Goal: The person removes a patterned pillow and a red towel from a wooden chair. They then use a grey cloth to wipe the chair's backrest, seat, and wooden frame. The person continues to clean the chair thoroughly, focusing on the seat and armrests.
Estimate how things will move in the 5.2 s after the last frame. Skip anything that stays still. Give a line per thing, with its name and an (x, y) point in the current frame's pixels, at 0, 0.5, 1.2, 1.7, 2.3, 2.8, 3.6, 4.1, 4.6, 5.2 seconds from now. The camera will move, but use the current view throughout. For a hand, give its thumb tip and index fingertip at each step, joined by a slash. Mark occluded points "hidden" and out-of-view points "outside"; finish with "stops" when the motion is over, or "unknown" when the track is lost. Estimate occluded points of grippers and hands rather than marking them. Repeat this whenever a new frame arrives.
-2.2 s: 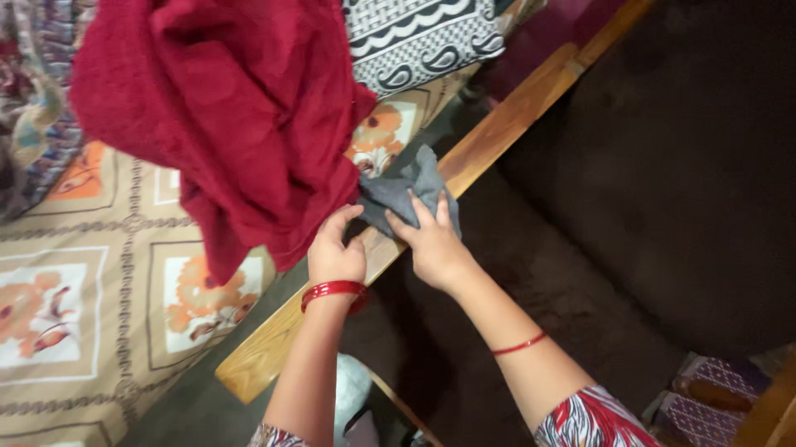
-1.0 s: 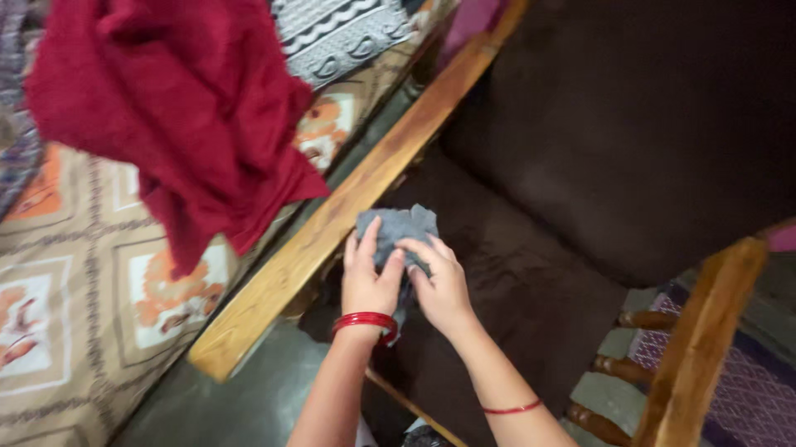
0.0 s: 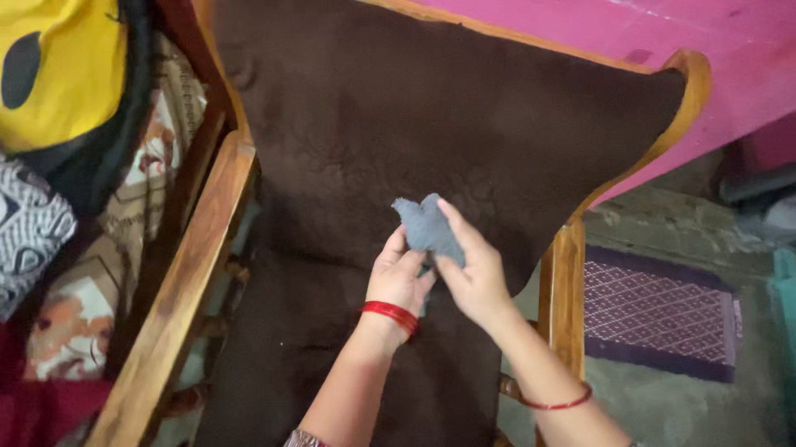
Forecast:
grey cloth: (428, 230) (453, 130) (355, 160) (296, 76) (284, 102) (272, 77) (405, 108) (490, 118) (454, 219) (490, 206)
left hand: (423, 251)/(420, 219) (368, 217)/(362, 189) (321, 214)/(311, 185) (272, 228)/(261, 203) (261, 230)/(252, 204) (259, 245)/(249, 219) (326, 250)/(319, 219) (374, 259)/(369, 225) (400, 265)/(395, 231) (422, 270)/(416, 239)
right hand: (440, 258)/(446, 203) (440, 172)/(419, 139) (371, 195)/(338, 177) (295, 121)/(260, 92) (308, 127)/(275, 111) (300, 119)/(264, 99) (422, 146)/(388, 128) (508, 158)/(477, 141) (473, 244)/(446, 234) (511, 237)/(492, 218)

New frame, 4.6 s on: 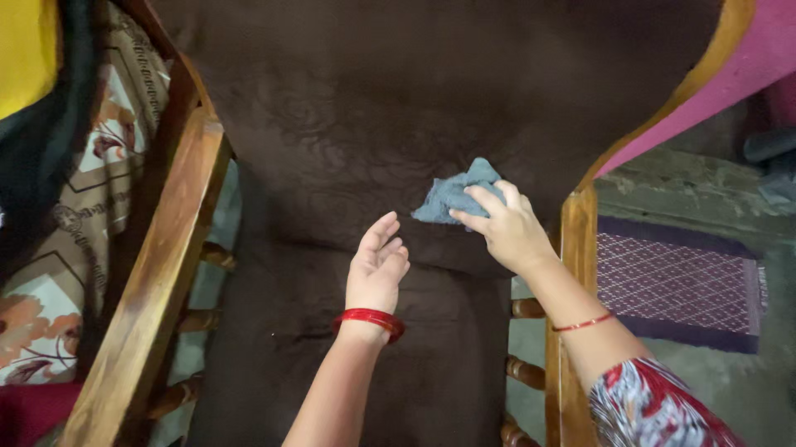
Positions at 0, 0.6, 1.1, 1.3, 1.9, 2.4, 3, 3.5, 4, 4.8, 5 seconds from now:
grey cloth: (460, 196) (500, 179) (564, 125) (483, 199) (434, 258) (460, 240) (425, 270) (447, 263) (473, 279) (361, 258) (369, 241)
left hand: (402, 252)/(394, 213) (427, 256)/(419, 221) (428, 257)/(420, 225) (423, 263)/(415, 230) (398, 304)/(389, 274) (395, 308)/(388, 279) (377, 324)/(371, 296) (366, 331)/(359, 303) (336, 374)/(319, 315) (343, 388)/(319, 318) (341, 386)/(317, 316)
right hand: (483, 223)/(452, 214) (526, 212)/(503, 192) (556, 169)/(559, 139) (506, 237)/(486, 216) (458, 278)/(433, 267) (472, 270)/(459, 238) (433, 316)/(414, 280) (430, 307)/(437, 269) (442, 308)/(476, 278) (363, 304)/(357, 268) (383, 279)/(373, 242)

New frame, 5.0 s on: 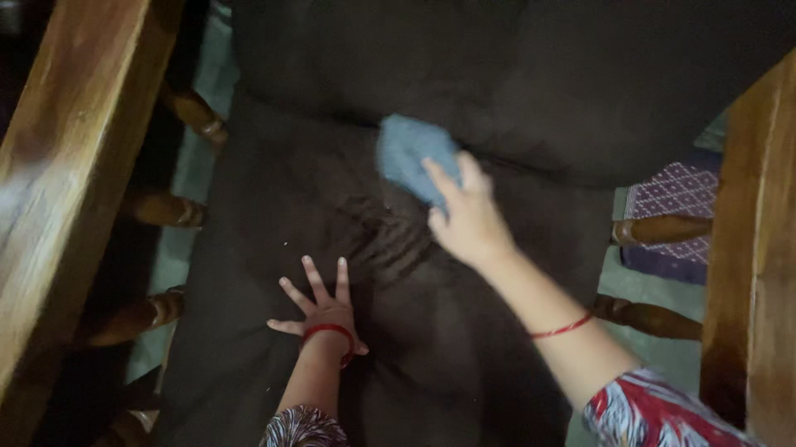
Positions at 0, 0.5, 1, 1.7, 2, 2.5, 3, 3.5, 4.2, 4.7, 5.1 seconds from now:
grey cloth: (418, 156) (349, 239) (320, 247) (237, 110) (246, 226) (313, 244) (374, 231) (342, 228) (235, 109) (213, 190) (243, 379)
left hand: (372, 354)/(340, 261) (367, 350)/(340, 254) (364, 348)/(341, 260) (363, 348)/(339, 253) (358, 354)/(334, 257) (351, 353)/(332, 288) (350, 402)/(287, 352) (310, 376)/(292, 351) (310, 374)/(290, 350) (308, 376)/(289, 351) (292, 430)/(277, 397)
right hand: (435, 215)/(425, 158) (385, 263)/(346, 236) (375, 256)/(324, 248) (298, 154)/(248, 126) (313, 219)/(263, 222) (379, 282)/(334, 276) (409, 299)/(370, 275) (335, 294)/(324, 236) (313, 188)/(246, 145) (304, 232)/(246, 219) (308, 383)/(290, 389)

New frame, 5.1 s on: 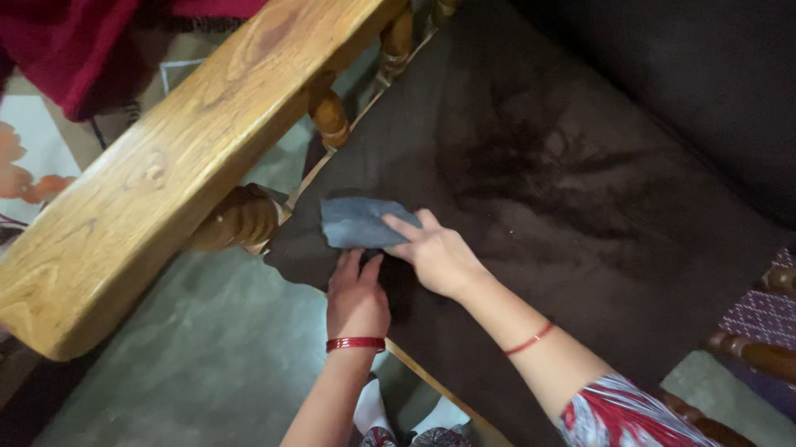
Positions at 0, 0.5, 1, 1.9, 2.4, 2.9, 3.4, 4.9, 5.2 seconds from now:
grey cloth: (367, 223) (504, 185) (685, 206) (600, 261) (693, 257) (723, 268) (716, 283) (667, 236) (573, 235)
left hand: (375, 287)/(378, 255) (442, 290)/(448, 249) (473, 317)/(477, 249) (485, 334)/(479, 267) (484, 337)/(478, 268) (478, 333)/(477, 268) (479, 337)/(477, 270) (472, 332)/(476, 267) (474, 330)/(473, 263)
right hand: (413, 256)/(394, 254) (528, 246)/(501, 224) (668, 272)/(657, 237) (610, 319)/(593, 296) (655, 314)/(657, 268) (674, 315)/(714, 247) (691, 325)/(698, 296) (658, 270)/(688, 244) (596, 265)/(599, 228)

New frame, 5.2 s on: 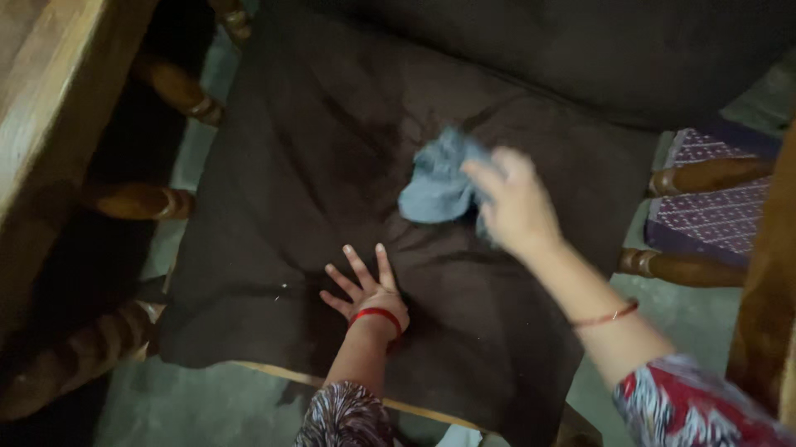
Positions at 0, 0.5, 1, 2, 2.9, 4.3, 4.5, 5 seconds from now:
grey cloth: (448, 180) (450, 122) (497, 98) (510, 120) (574, 257) (536, 313) (469, 287) (522, 273)
left hand: (397, 310)/(375, 243) (386, 311)/(378, 238) (385, 308)/(379, 234) (386, 281)/(382, 239) (376, 310)/(381, 274) (376, 317)/(391, 286) (378, 317)/(392, 288) (368, 317)/(381, 290)
right hand: (485, 201)/(467, 164) (450, 157)/(448, 140) (508, 130)/(506, 72) (513, 147)/(515, 104) (554, 278)/(567, 244) (518, 333)/(535, 311) (457, 307)/(465, 293) (517, 289)/(527, 268)

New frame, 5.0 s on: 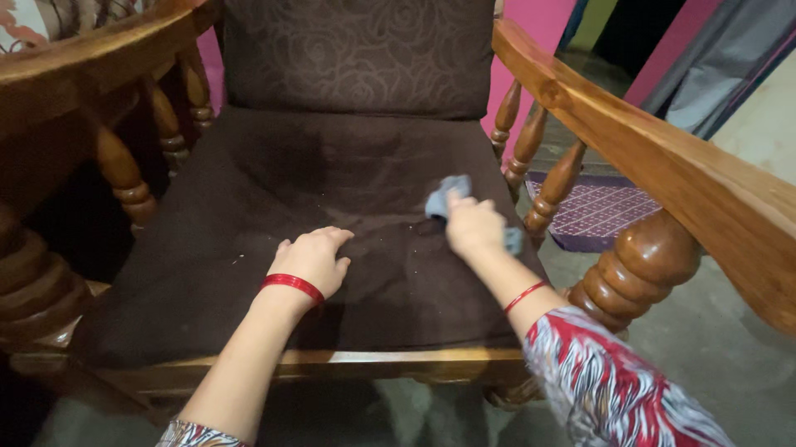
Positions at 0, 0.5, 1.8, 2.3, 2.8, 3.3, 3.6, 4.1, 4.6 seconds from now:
grey cloth: (455, 202) (440, 187) (493, 242) (385, 187) (297, 234) (291, 205) (282, 146) (241, 176) (219, 177)
left hand: (345, 261)/(348, 235) (335, 256)/(341, 234) (329, 254)/(338, 230) (289, 254)/(312, 225) (244, 260)/(238, 231) (243, 253)/(225, 226) (238, 253)/(219, 233) (236, 250)/(217, 227) (236, 246)/(217, 224)
right hand: (460, 214)/(457, 200) (455, 198)/(437, 182) (495, 259)/(485, 231) (408, 217)/(388, 183) (343, 245)/(300, 234) (323, 225)/(286, 216) (316, 161)/(285, 120) (279, 173)/(239, 163) (249, 199)/(213, 186)

